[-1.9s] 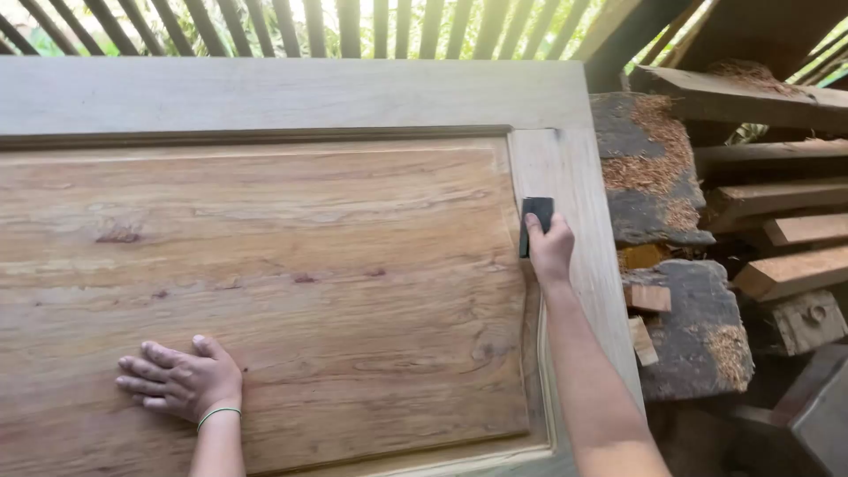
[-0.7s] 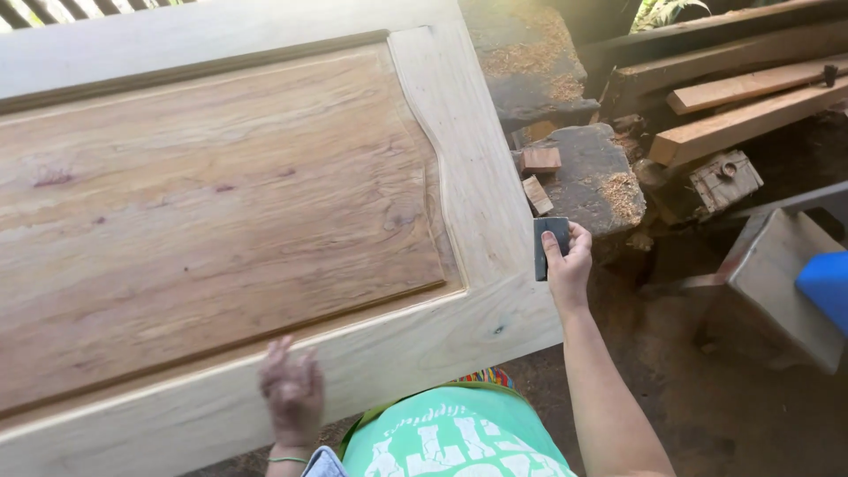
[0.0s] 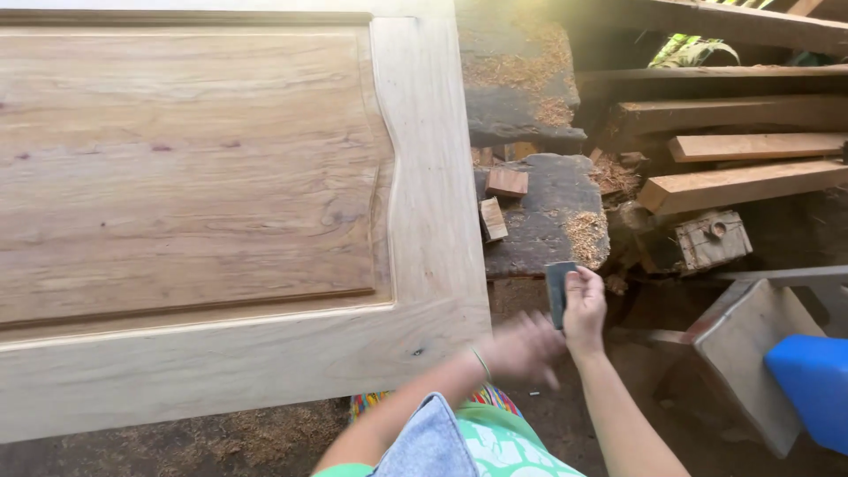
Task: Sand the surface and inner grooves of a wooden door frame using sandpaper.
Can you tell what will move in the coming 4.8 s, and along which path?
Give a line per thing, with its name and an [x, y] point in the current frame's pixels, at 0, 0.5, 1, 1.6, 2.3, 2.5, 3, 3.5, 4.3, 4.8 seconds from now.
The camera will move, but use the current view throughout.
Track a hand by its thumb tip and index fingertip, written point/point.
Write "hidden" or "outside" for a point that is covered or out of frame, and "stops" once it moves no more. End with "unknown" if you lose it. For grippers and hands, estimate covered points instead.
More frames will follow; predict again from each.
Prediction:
dark folded sandpaper: [560, 289] [548, 304] [470, 334] [489, 331] [509, 328] [513, 325] [482, 307] [467, 265] [433, 286] [419, 290]
left hand: [555, 384]/[562, 326] [255, 379]/[204, 370] [458, 398]/[463, 350] [160, 441]/[103, 450] [343, 352]/[302, 330] [444, 356]/[416, 314] [231, 396]/[189, 420] [533, 380]/[537, 342] [232, 342]/[201, 370] [234, 344]/[203, 375]
right hand: [569, 272]/[569, 269] [563, 286]/[559, 286] [479, 314]/[478, 309] [397, 386]/[419, 333] [495, 345]/[498, 320] [499, 341]/[501, 317] [476, 318]/[470, 280] [458, 273]/[463, 239] [430, 294]/[426, 270] [416, 299]/[409, 273]

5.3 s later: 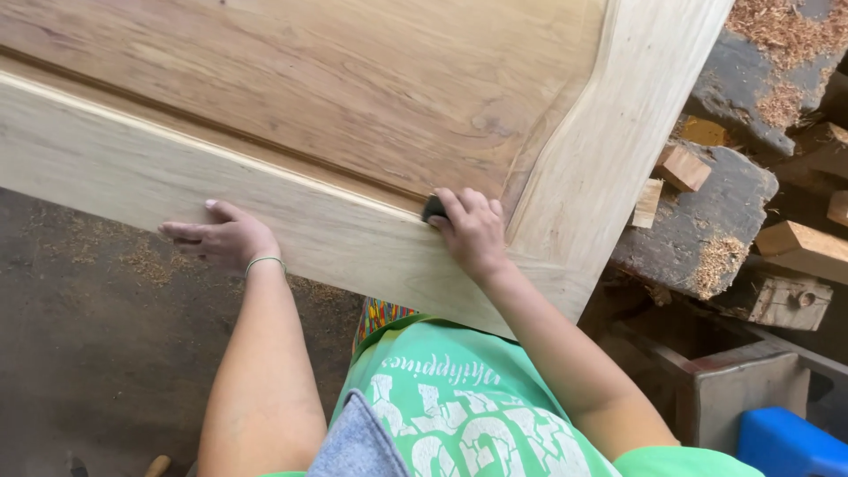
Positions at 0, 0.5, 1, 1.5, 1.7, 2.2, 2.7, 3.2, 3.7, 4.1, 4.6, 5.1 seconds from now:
dark folded sandpaper: [436, 209] [408, 204] [395, 199] [322, 181] [246, 153] [199, 114] [197, 125] [267, 125] [290, 154] [258, 143] [207, 146] [227, 160]
left hand: [214, 201]/[170, 224] [210, 208]/[164, 234] [209, 207]/[161, 231] [188, 219]/[130, 229] [175, 226]/[64, 205] [60, 207]/outside [66, 221]/outside [174, 213]/[192, 167] outside [43, 148]/[40, 98] [132, 209]/[98, 145] outside
right hand: [431, 218]/[435, 188] [403, 213]/[406, 184] [392, 209]/[397, 181] [321, 193]/[322, 162] [250, 169]/[243, 132] [199, 125]/[193, 94] [195, 134]/[190, 105] [249, 124]/[281, 97] [278, 148]/[310, 126] [238, 140]/[277, 108] [191, 149]/[220, 111] [206, 158]/[250, 128]

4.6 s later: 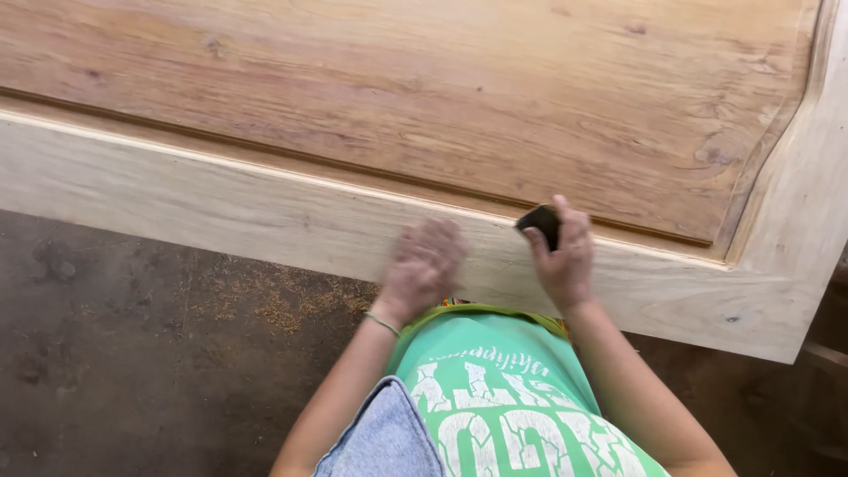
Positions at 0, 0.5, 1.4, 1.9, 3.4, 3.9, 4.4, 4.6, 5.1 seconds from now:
dark folded sandpaper: [541, 225] [600, 238] outside [702, 298] [842, 227] outside outside [671, 266] [657, 268]
left hand: [465, 282]/[465, 236] [304, 218]/[244, 211] [479, 240]/[443, 217] [579, 294]/[583, 254] [381, 224]/[332, 205] [379, 223]/[329, 206] stops
right hand: [525, 229]/[554, 196] [584, 238]/[617, 209] [841, 328]/outside [619, 316]/[643, 271] [801, 225]/outside [817, 213]/outside [809, 220]/outside [626, 282]/[694, 242] [618, 285]/[675, 249]

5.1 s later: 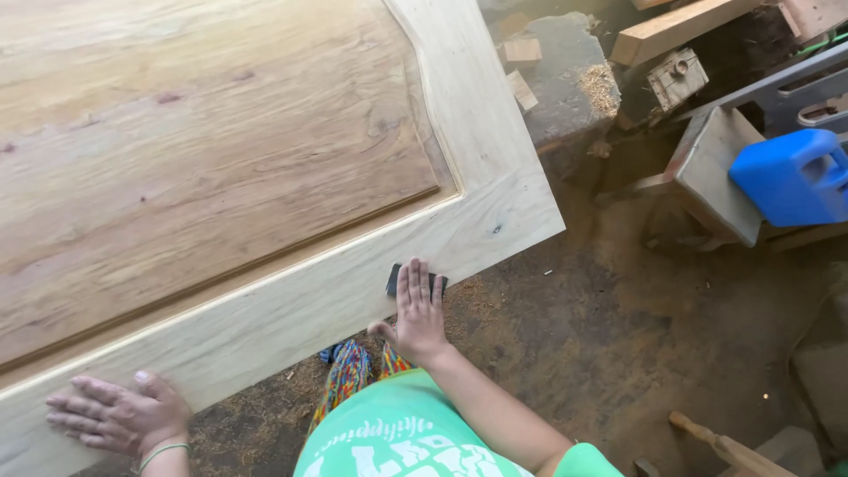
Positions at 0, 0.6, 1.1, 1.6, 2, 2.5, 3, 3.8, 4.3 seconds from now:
dark folded sandpaper: [415, 282] [358, 291] [375, 296] [402, 280] [346, 292] [245, 339] [173, 390] [86, 364] [94, 356]
left hand: [128, 379]/[65, 388] [168, 363]/[112, 359] [402, 325]/[386, 293] [447, 311]/[412, 273] [404, 292]/[366, 269] [312, 309]/[264, 305] [241, 373]/[190, 358] [152, 382]/[105, 342] [156, 377]/[103, 335]
right hand: [390, 313]/[422, 259] [326, 322]/[354, 264] [469, 242]/[502, 217] [474, 240]/[507, 217] [479, 240]/[509, 217] [482, 234]/[508, 213] [492, 262]/[522, 242] [285, 267]/[343, 251] [267, 262]/[330, 244]

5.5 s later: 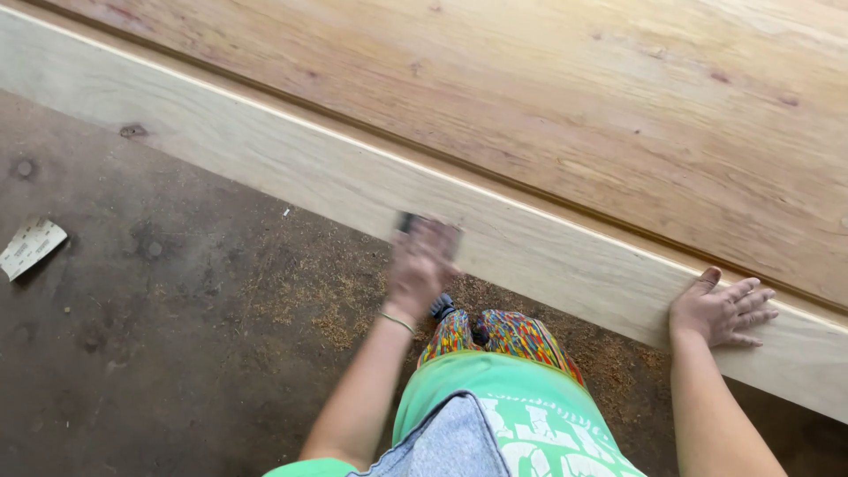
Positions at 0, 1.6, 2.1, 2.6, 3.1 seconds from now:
dark folded sandpaper: [424, 231] [363, 216] [375, 202] [371, 184] [345, 188]
left hand: [459, 268]/[452, 226] [392, 220]/[383, 206] [408, 208]/[397, 191] [410, 186]/[394, 174] [380, 190]/[362, 174]
right hand: [723, 266]/[762, 284] [721, 272]/[755, 287] [716, 271]/[750, 285] [711, 272]/[743, 287] [723, 265]/[751, 281]

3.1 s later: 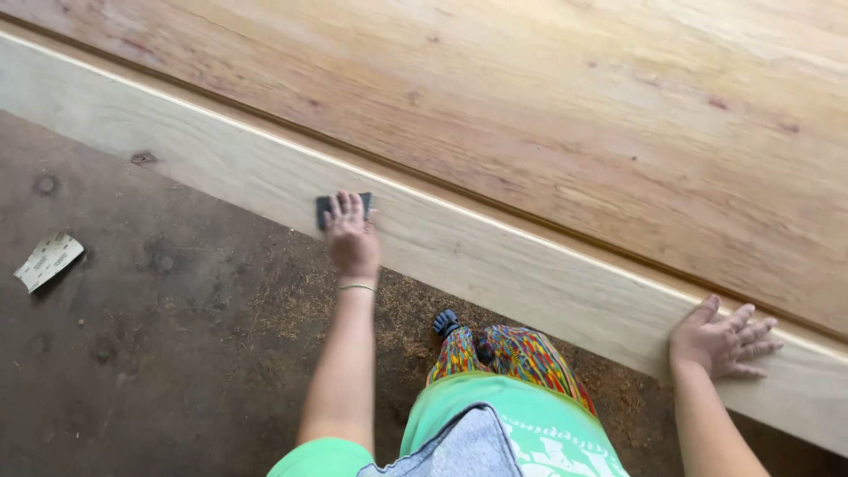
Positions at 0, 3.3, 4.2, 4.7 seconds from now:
dark folded sandpaper: [343, 209] [241, 144] [369, 183] [436, 237]
left hand: [376, 212]/[360, 197] [274, 143]/[266, 134] [388, 196]/[376, 170] [443, 254]/[445, 229]
right hand: [722, 294]/[755, 312] [614, 253]/[661, 288] [622, 257]/[670, 289] [618, 258]/[667, 284]

